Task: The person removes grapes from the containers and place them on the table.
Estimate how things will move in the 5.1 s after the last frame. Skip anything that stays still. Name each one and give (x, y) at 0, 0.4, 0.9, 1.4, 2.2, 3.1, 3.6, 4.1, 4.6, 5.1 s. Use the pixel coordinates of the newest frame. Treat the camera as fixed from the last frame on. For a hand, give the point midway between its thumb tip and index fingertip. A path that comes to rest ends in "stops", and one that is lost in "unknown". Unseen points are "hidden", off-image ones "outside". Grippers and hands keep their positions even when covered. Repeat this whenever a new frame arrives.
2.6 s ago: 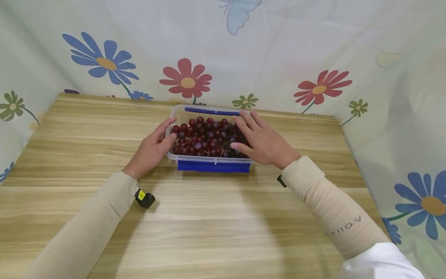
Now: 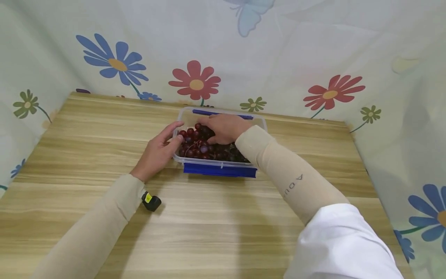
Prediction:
right hand: (198, 133) (199, 136) (198, 135) (198, 138) (198, 137) (200, 134) (202, 139) stops

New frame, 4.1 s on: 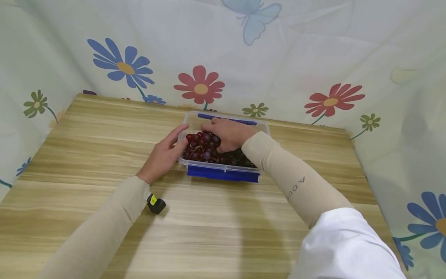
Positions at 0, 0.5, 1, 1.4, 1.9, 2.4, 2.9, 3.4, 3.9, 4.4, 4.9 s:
bunch of red grapes: (213, 139) (214, 140) (215, 140) (216, 139) (216, 138) (219, 135) (224, 132) (232, 128) (244, 124) (250, 121) (257, 117)
right hand: (205, 143) (205, 144) (206, 142) (206, 142) (206, 140) (207, 136) (211, 128) (224, 123) (239, 121) (244, 120) (251, 116)

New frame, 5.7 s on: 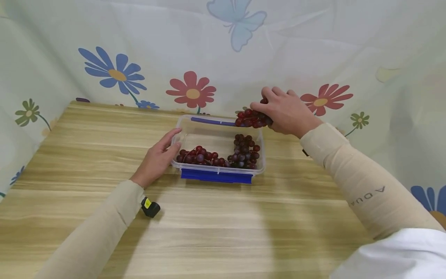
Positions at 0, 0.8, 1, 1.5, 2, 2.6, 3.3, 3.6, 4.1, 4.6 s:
bunch of red grapes: (262, 115) (274, 114) (277, 114) (284, 114) (291, 115) (299, 114) (308, 110) (310, 107) (312, 105) (309, 108)
right hand: (256, 116) (268, 113) (271, 112) (278, 114) (285, 115) (293, 115) (308, 109) stops

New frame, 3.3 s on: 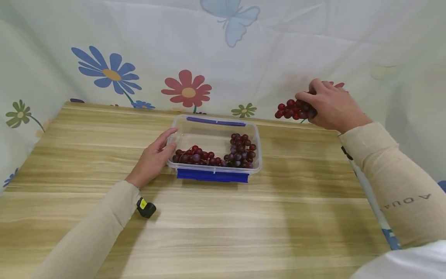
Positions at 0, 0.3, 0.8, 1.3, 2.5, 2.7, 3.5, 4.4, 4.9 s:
bunch of red grapes: (304, 108) (305, 104) (307, 103) (305, 106) (301, 114) (301, 115) (299, 120) (295, 126) (293, 129)
right hand: (303, 107) (300, 106) (300, 105) (301, 106) (294, 114) (295, 115) (291, 119) (286, 127) (284, 129)

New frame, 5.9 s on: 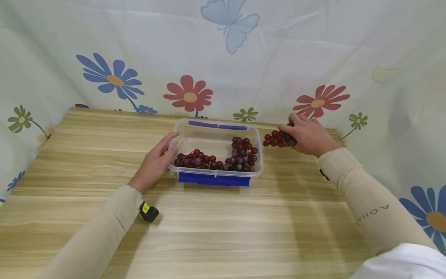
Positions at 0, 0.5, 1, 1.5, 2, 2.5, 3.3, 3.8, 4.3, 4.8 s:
right hand: (280, 137) (278, 138) (275, 140) stops

